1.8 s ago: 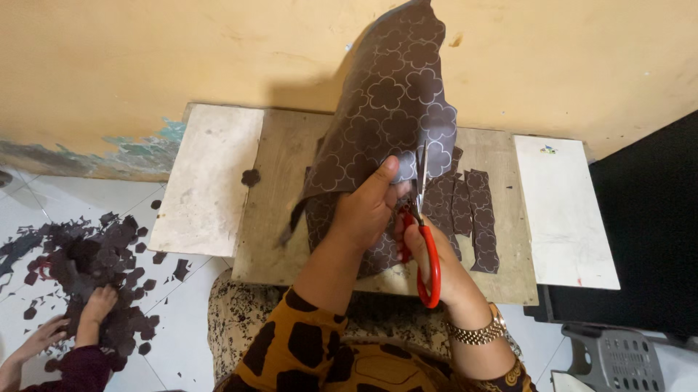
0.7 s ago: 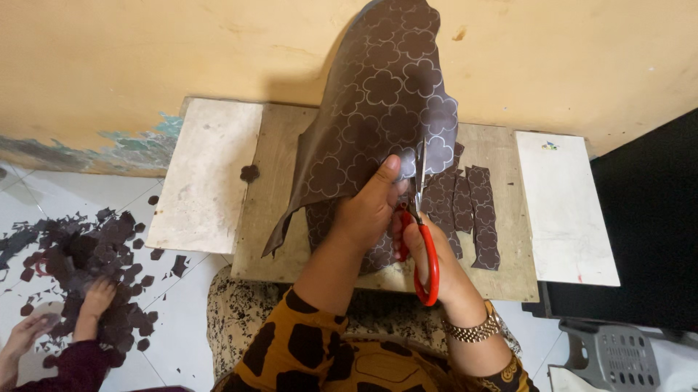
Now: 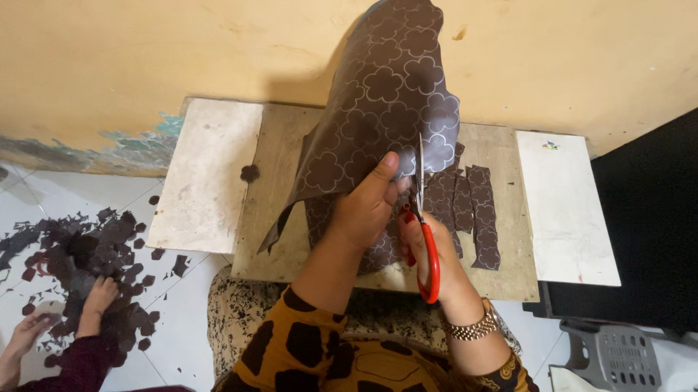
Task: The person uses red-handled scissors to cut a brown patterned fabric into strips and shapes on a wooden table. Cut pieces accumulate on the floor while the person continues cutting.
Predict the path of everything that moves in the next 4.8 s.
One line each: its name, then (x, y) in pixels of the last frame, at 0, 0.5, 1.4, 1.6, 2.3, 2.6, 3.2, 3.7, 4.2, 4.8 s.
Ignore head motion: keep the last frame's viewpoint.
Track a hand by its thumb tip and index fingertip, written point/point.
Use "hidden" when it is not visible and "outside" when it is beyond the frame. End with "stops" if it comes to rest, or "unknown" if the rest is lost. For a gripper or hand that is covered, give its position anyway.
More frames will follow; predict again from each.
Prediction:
red-handled scissors: (420, 217) (422, 217) (432, 216) (433, 217) (436, 215) (433, 217) (433, 216) (434, 218) stops
large brown flower-patterned fabric sheet: (382, 109) (384, 111) (399, 117) (397, 117) (395, 129) (388, 131) (389, 126) (394, 117) (391, 124) (399, 132)
left hand: (388, 153)/(400, 144) (387, 152)/(399, 142) (406, 170)/(409, 167) (404, 170)/(404, 159) (418, 176)/(423, 218) (418, 174)/(423, 213) (412, 173)/(423, 191) (403, 172)/(407, 165) (394, 177)/(394, 168) (403, 182)/(399, 162)
right hand: (411, 221)/(403, 237) (413, 220)/(410, 240) (428, 221)/(415, 236) (427, 223)/(419, 240) (431, 218)/(408, 231) (425, 216)/(406, 230) (426, 220)/(409, 233) (422, 224)/(419, 239) (416, 226)/(421, 246) (425, 228)/(416, 244)

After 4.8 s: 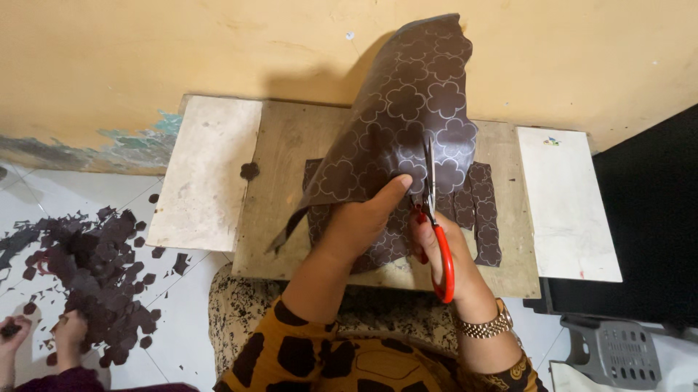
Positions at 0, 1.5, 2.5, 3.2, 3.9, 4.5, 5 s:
red-handled scissors: (432, 219) (435, 215) (432, 213) (431, 215) (444, 210) stops
left hand: (404, 179)/(400, 158) (417, 186)/(423, 213) (418, 186)/(427, 212) (406, 184)/(408, 172) (417, 194)/(422, 204) (413, 194)/(417, 183) (403, 196)/(398, 170)
right hand: (426, 224)/(417, 241) (431, 216)/(413, 235) (423, 211)/(407, 232) (422, 215)/(414, 241) (439, 211)/(425, 237) (436, 210)/(431, 237) (432, 214)/(428, 237)

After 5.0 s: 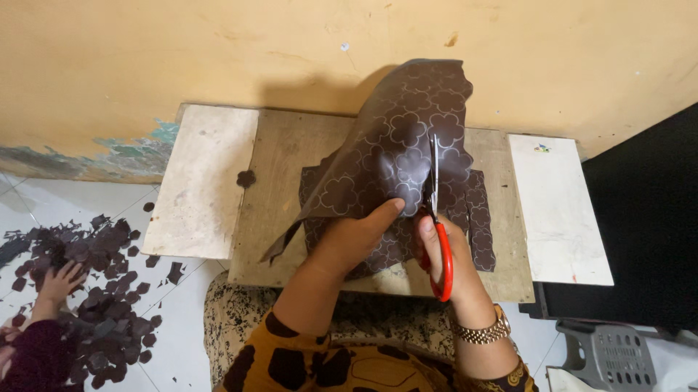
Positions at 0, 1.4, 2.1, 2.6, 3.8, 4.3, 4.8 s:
red-handled scissors: (434, 217) (435, 220) (444, 217) (442, 217) (441, 220) (424, 237) (419, 226)
large brown flower-patterned fabric sheet: (399, 148) (410, 153) (409, 151) (407, 151) (403, 156) (404, 130) (296, 160)
left hand: (398, 203)/(392, 177) (400, 210)/(399, 182) (411, 213)/(415, 205) (403, 211)/(399, 188) (392, 203)/(394, 182) (338, 177)/(359, 174) (349, 160)/(349, 161)
right hand: (427, 220)/(423, 242) (418, 228)/(415, 228) (437, 227)/(416, 233) (436, 227)/(428, 249) (427, 223)/(432, 250) (408, 246)/(427, 261) (420, 232)/(397, 259)

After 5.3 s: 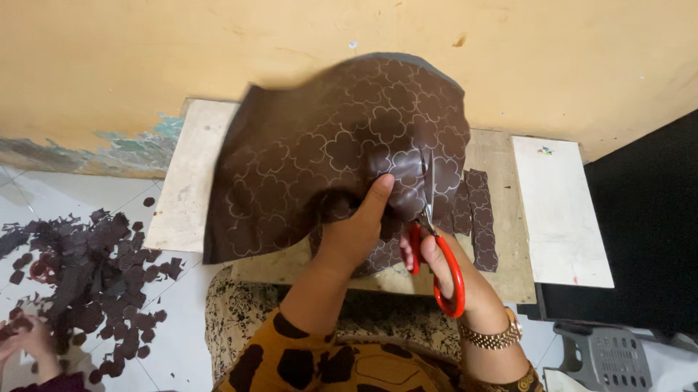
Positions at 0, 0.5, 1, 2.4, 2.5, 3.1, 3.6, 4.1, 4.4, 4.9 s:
red-handled scissors: (431, 230) (436, 209) (443, 168) (424, 204) (422, 204) (427, 205) (431, 203) (426, 202) (425, 204) (429, 206)
large brown flower-patterned fabric sheet: (338, 152) (344, 142) (367, 93) (355, 148) (353, 149) (359, 154) (360, 156) (347, 157) (342, 158) (348, 165)
left hand: (385, 180)/(389, 189) (392, 150)/(388, 148) (400, 118)/(421, 133) (388, 154)/(397, 149) (382, 153)/(386, 152) (391, 164)/(394, 171) (389, 161)/(408, 186) (381, 158)/(390, 163) (381, 166)/(410, 206) (392, 168)/(410, 189)
right hand: (429, 239)/(404, 253) (428, 213)/(416, 236) (435, 176)/(414, 197) (409, 210)/(403, 223) (405, 218)/(407, 226) (414, 217)/(405, 221) (416, 218)/(410, 231) (412, 217)/(409, 229) (411, 220)/(399, 224) (416, 222)/(408, 233)

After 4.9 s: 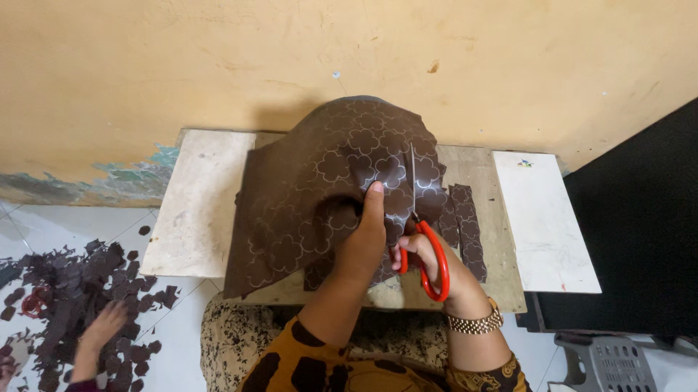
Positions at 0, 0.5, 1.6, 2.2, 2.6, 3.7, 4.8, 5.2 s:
red-handled scissors: (417, 221) (417, 221) (410, 218) (405, 218) (403, 220) (404, 224) (445, 215) (457, 219)
large brown flower-patterned fabric sheet: (336, 185) (342, 184) (333, 184) (329, 182) (331, 184) (337, 187) (423, 160) (417, 219)
left hand: (377, 186)/(396, 205) (378, 184)/(395, 212) (364, 183)/(377, 189) (358, 179)/(368, 179) (357, 184)/(371, 186) (365, 190)/(378, 200) (419, 269)/(421, 279) (343, 185)/(310, 106)
right hand: (405, 237)/(398, 248) (406, 236)/(400, 249) (397, 235)/(401, 244) (392, 237)/(397, 247) (391, 238)/(396, 251) (393, 233)/(389, 247) (435, 232)/(436, 238) (477, 281)/(456, 266)

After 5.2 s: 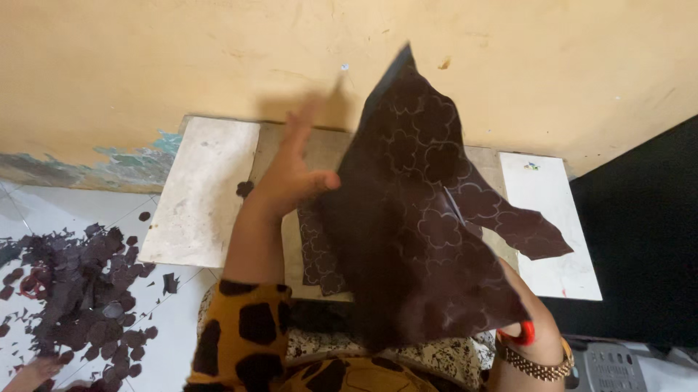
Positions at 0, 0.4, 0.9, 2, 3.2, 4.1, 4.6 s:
red-handled scissors: (460, 220) (453, 207) (449, 189) (485, 311) (436, 195) (430, 204) (432, 210)
large brown flower-patterned fabric sheet: (420, 218) (418, 221) (412, 217) (406, 223) (395, 225) (385, 228) (389, 228)
left hand: (347, 180)/(317, 98) (379, 190)/(394, 160) (408, 202)/(407, 173) (406, 196)/(397, 167) (401, 176)/(403, 169) (397, 172)/(382, 171) (404, 175)/(384, 176)
right hand: (477, 283)/(457, 267) (471, 274)/(457, 260) (426, 218)/(417, 203) (447, 269)/(428, 247) (416, 238)/(403, 226) (419, 260)/(415, 251) (428, 263)/(409, 229)

